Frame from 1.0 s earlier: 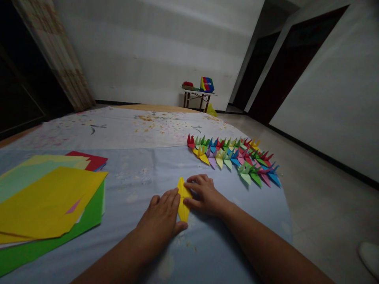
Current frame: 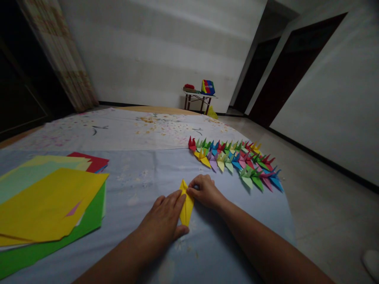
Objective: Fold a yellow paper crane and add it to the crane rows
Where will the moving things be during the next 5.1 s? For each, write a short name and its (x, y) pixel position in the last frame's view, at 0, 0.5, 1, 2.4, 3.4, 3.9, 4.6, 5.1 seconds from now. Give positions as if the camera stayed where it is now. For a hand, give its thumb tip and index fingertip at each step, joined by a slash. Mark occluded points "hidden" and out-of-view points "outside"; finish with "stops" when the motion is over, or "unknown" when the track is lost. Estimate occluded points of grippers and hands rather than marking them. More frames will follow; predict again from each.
left hand: (184, 229)/(186, 199) (184, 229)/(186, 200) (184, 229)/(187, 201) (185, 227)/(187, 201) (183, 226)/(185, 199) (193, 263)/(190, 224) (188, 248)/(186, 223) (196, 245)/(192, 213)
right hand: (189, 190)/(189, 190) (188, 187)/(188, 190) (186, 185)/(187, 187) (182, 183)/(186, 185) (180, 185)/(187, 183) (179, 184)/(187, 183) (179, 184)/(187, 183) (182, 184)/(190, 183)

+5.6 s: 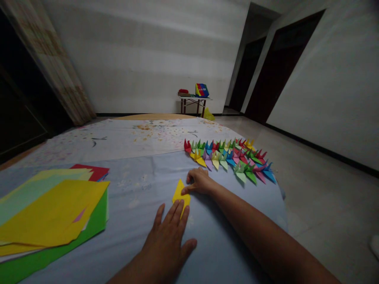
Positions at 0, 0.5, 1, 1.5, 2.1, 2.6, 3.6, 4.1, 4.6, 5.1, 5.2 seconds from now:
left hand: (195, 240)/(191, 210) (195, 238)/(191, 210) (193, 233)/(190, 211) (175, 218)/(187, 212) (175, 220)/(175, 199) (182, 207)/(180, 193) (175, 211)/(180, 191) (179, 211)/(182, 193) (180, 209)/(179, 192) (176, 204)/(182, 192) (177, 204)/(183, 193)
right hand: (180, 192)/(188, 183) (183, 188)/(190, 184) (185, 199)/(192, 189) (196, 186)/(188, 183) (194, 208)/(186, 199) (188, 201)/(186, 192) (179, 166)/(178, 161) (182, 171)/(178, 168) (195, 186)/(190, 182) (194, 201)/(186, 194) (191, 200)/(186, 195)

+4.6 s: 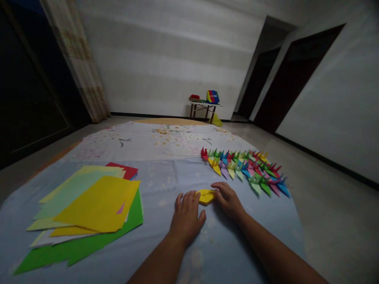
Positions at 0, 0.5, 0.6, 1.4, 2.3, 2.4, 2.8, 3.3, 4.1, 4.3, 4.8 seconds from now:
left hand: (204, 211)/(201, 195) (201, 206)/(205, 196) (201, 206)/(206, 197) (202, 204)/(204, 203) (206, 209)/(211, 206) (205, 209)/(211, 205) (204, 210)/(210, 203) (204, 209)/(208, 207) (203, 207)/(206, 208) (203, 206)/(206, 208) (203, 204)/(203, 197)
right hand: (217, 191)/(212, 188) (216, 205)/(209, 198) (213, 204)/(208, 199) (210, 207)/(209, 202) (209, 200)/(210, 201) (208, 200)/(210, 201) (208, 200)/(210, 201) (209, 199)/(210, 198) (216, 195)/(217, 196) (213, 196)/(214, 194) (213, 197)/(213, 192)

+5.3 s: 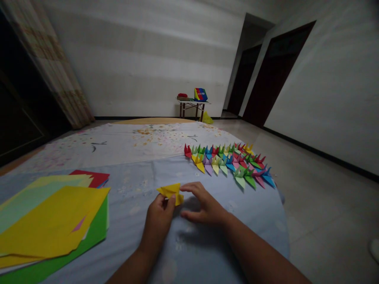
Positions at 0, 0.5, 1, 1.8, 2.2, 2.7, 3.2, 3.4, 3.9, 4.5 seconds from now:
partly folded yellow origami paper: (172, 193) (175, 193) (179, 200) (184, 202) stops
left hand: (177, 195)/(176, 195) (171, 190)/(168, 184) (170, 200)/(164, 184) (180, 211)/(185, 207) (183, 213)/(185, 212) (182, 208)/(183, 210) (182, 207)/(181, 210) (181, 207)/(180, 210) (182, 213)/(186, 210) (182, 216)/(187, 209)
right hand: (184, 216)/(180, 191) (188, 199)/(182, 195) (190, 202)/(184, 197) (188, 211)/(185, 208) (189, 210)/(189, 207) (189, 205)/(189, 205) (189, 205)/(190, 205) (189, 204)/(190, 205) (190, 205)/(189, 205) (189, 204)/(190, 202)

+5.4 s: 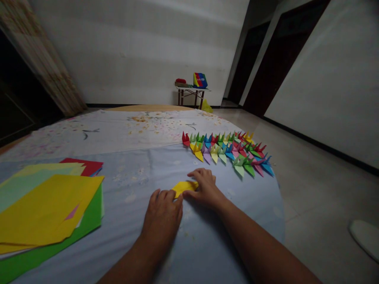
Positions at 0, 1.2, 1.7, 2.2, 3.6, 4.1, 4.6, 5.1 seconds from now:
partly folded yellow origami paper: (182, 189) (182, 189) (182, 188) (185, 197) (183, 191) stops
left hand: (180, 205)/(185, 198) (177, 195)/(174, 195) (173, 195)/(175, 192) (182, 206)/(182, 201) (179, 198)/(180, 200) (178, 198)/(181, 195) (181, 203)/(183, 201) (183, 208)/(185, 202)
right hand: (188, 191)/(189, 176) (187, 193)/(188, 183) (188, 197)/(185, 181) (191, 204)/(188, 198) (185, 196)/(186, 196) (186, 192)/(188, 193) stops

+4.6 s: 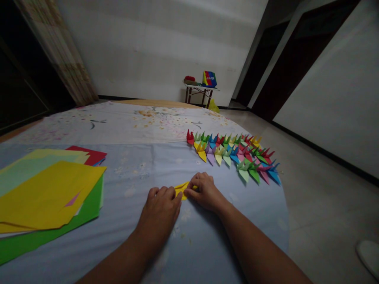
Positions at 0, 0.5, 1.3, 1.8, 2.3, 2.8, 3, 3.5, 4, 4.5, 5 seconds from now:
partly folded yellow origami paper: (182, 190) (181, 189) (184, 190) (183, 190) (183, 190) (185, 190) (184, 187) (187, 183) (184, 180) (177, 190) (180, 190)
left hand: (180, 202)/(183, 200) (181, 208)/(185, 201) (180, 209)/(184, 203) (179, 207)/(181, 206) (177, 195)/(178, 190) (176, 195)/(180, 192) (177, 192)/(178, 184) (176, 188)/(179, 186) (169, 186)/(172, 177) (154, 181)/(165, 174) (173, 196)/(179, 193)
right hand: (185, 191)/(189, 192) (185, 192)/(188, 192) (194, 188)/(196, 187) (189, 191)/(192, 190) (189, 191)/(192, 190) (191, 196)/(193, 185) (191, 191)/(192, 182) (192, 188)/(197, 161) (191, 183)/(188, 180) (185, 191)/(182, 191) (186, 197)/(181, 194)

